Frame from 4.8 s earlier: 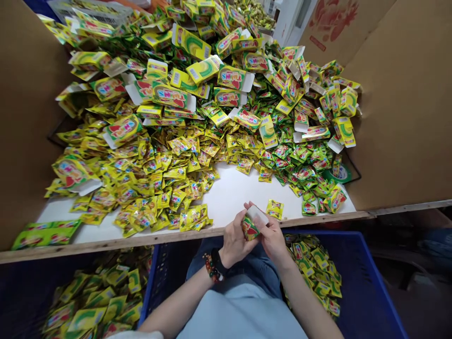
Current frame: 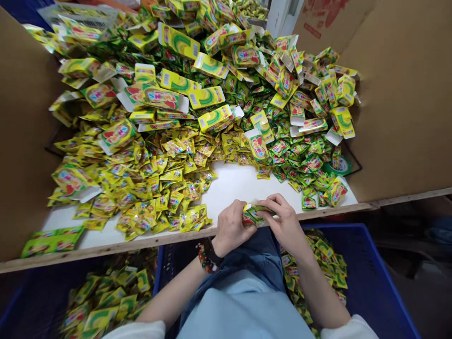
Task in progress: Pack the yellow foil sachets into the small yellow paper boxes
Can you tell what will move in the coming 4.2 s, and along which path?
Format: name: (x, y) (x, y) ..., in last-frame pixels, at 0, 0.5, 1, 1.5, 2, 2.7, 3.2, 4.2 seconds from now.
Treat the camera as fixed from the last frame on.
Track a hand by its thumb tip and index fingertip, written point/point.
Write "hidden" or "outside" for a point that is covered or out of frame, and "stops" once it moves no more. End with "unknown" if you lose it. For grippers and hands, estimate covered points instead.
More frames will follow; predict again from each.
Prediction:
small yellow paper box: (258, 146) (258, 146) (258, 146) (258, 146) (258, 146) (258, 146) (251, 163) (238, 195)
bunch of green and yellow sachets: hidden hidden hidden hidden hidden hidden (271, 182) (263, 190)
right hand: (262, 209)/(253, 206) (255, 213)/(246, 204) (251, 218)/(240, 201) (247, 218)/(242, 206) (249, 215)/(242, 203) (284, 191)/(282, 186) (272, 187)/(272, 183) (266, 187)/(264, 184)

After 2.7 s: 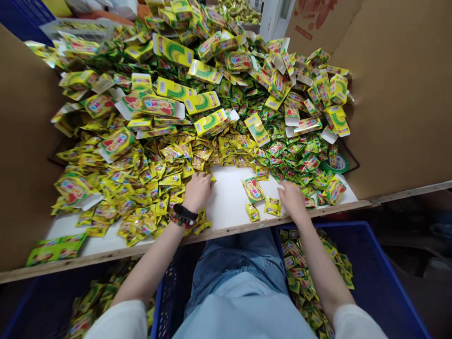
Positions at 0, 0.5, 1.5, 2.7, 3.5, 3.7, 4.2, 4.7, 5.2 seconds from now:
small yellow paper box: (253, 189) (247, 192) (236, 198) (241, 219) (241, 217) (245, 215) hidden hidden hidden
bunch of green and yellow sachets: hidden (269, 184) (260, 192) hidden hidden hidden hidden hidden hidden
yellow foil sachet: (273, 206) (273, 206) (273, 206) (273, 206) (273, 206) (273, 206) (269, 207) (264, 199) (268, 203)
left hand: (214, 185)/(214, 184) (262, 174)/(257, 173) (243, 201)/(227, 190) (250, 223)/(240, 204) (246, 222)/(242, 206) (248, 223)/(246, 206) (251, 204)/(251, 196) (259, 197)/(254, 193) (241, 176)/(242, 177)
right hand: (282, 192)/(280, 188) (271, 189)/(270, 184) (263, 189)/(261, 186) (249, 216)/(242, 207) (239, 220)/(233, 207) (246, 224)/(241, 208) (273, 210)/(266, 197) (269, 197)/(269, 196) (270, 198)/(273, 197)

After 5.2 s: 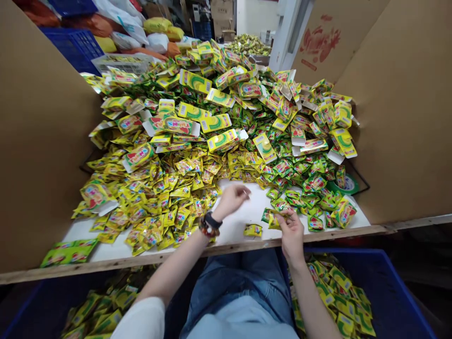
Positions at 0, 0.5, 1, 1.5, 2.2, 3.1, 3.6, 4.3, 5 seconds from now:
small yellow paper box: (222, 140) (216, 144) (253, 224) (252, 232) (256, 240) (262, 245) (273, 251) hidden hidden
yellow foil sachet: (275, 220) (286, 217) (266, 214) hidden hidden hidden hidden hidden hidden
green foil sachet: (268, 216) (280, 213) (262, 209) hidden hidden hidden hidden hidden hidden
left hand: (249, 190)/(250, 192) (215, 154)/(214, 142) (254, 229)/(253, 209) (254, 238)/(249, 219) (261, 245)/(258, 225) (257, 247)/(264, 240) (276, 269)/(276, 245) (222, 178)/(227, 177) (248, 190)/(245, 190)
right hand: (277, 215)/(280, 214) (290, 211)/(293, 212) (270, 209)/(262, 208) (252, 236)/(243, 222) (255, 233)/(252, 221) (264, 240)/(269, 224) (287, 246)/(285, 233) (272, 193)/(266, 188) (259, 190)/(261, 185)

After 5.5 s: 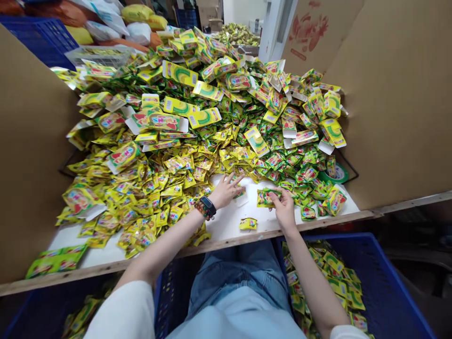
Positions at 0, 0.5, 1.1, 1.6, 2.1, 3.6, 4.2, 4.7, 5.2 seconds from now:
small yellow paper box: (237, 193) (245, 213) (251, 224) (248, 230) (250, 237) hidden hidden hidden hidden
bunch of green and yellow sachets: (267, 198) (260, 205) (257, 215) hidden hidden hidden hidden hidden hidden
bunch of green and yellow sachets: hidden hidden hidden hidden hidden hidden (265, 192) (249, 208) (245, 216)
left hand: (231, 194)/(245, 189) (248, 221)/(243, 200) (253, 232)/(249, 211) (253, 236)/(248, 216) (256, 240)/(246, 221) (237, 226)/(234, 214) (211, 191)/(211, 190) (243, 205)/(244, 206) (241, 211)/(239, 215)
right hand: (269, 192)/(271, 191) (264, 200)/(263, 200) (261, 209)/(253, 206) (255, 224)/(244, 215) (259, 230)/(265, 206) (296, 254)/(291, 245) (266, 194)/(262, 188) (242, 211)/(244, 204) (238, 216)/(237, 210)

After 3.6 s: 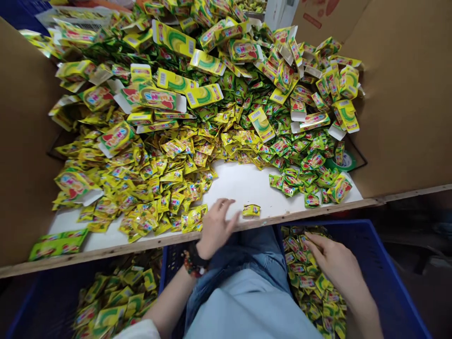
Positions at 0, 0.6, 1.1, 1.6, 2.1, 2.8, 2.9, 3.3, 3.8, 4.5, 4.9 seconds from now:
small yellow paper box: (261, 124) (261, 124) (261, 124) (261, 124) (261, 124) (261, 124) (261, 124) (263, 121) (247, 129) (252, 212) (257, 220)
bunch of green and yellow sachets: hidden (267, 178) (252, 194) (248, 203) (261, 199) (247, 190) (250, 189) (277, 191) (291, 187) (268, 209) hidden
left hand: (239, 212)/(235, 201) (211, 177)/(210, 175) (246, 191)/(247, 192) (244, 197)/(242, 201) (215, 181)/(209, 183) (245, 182)/(248, 174) (249, 188)/(251, 173) (253, 144)/(266, 135) (246, 137)/(245, 122) (250, 223)/(251, 197) (254, 231)/(258, 207)
right hand: (298, 239)/(293, 231) (268, 180)/(264, 174) (245, 198)/(246, 190) (241, 203)/(239, 197) (256, 196)/(255, 193) (246, 187)/(244, 186) (248, 188)/(246, 182) (276, 188)/(273, 186) (294, 185)/(292, 180) (266, 205)/(259, 204) (265, 209)/(258, 210)

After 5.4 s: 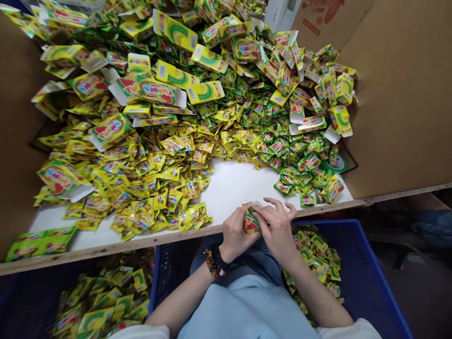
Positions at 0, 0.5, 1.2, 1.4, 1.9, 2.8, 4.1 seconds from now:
small yellow paper box: (251, 221) (250, 225) (250, 221) (252, 224) (288, 235) hidden hidden
yellow foil sachet: (252, 208) (252, 208) (252, 208) (252, 208) (252, 207) (222, 203) hidden
left hand: (256, 225)/(253, 204) (256, 228)/(248, 210) (250, 224)/(250, 207) (252, 227)/(252, 210) (263, 239)/(258, 215) (168, 211)/(129, 197) (213, 172)/(208, 157)
right hand: (259, 211)/(251, 207) (254, 217)/(258, 195) (246, 226)/(242, 206) (249, 227)/(244, 211) (290, 236)/(283, 221) (233, 162)/(232, 154) (317, 155)/(314, 156)

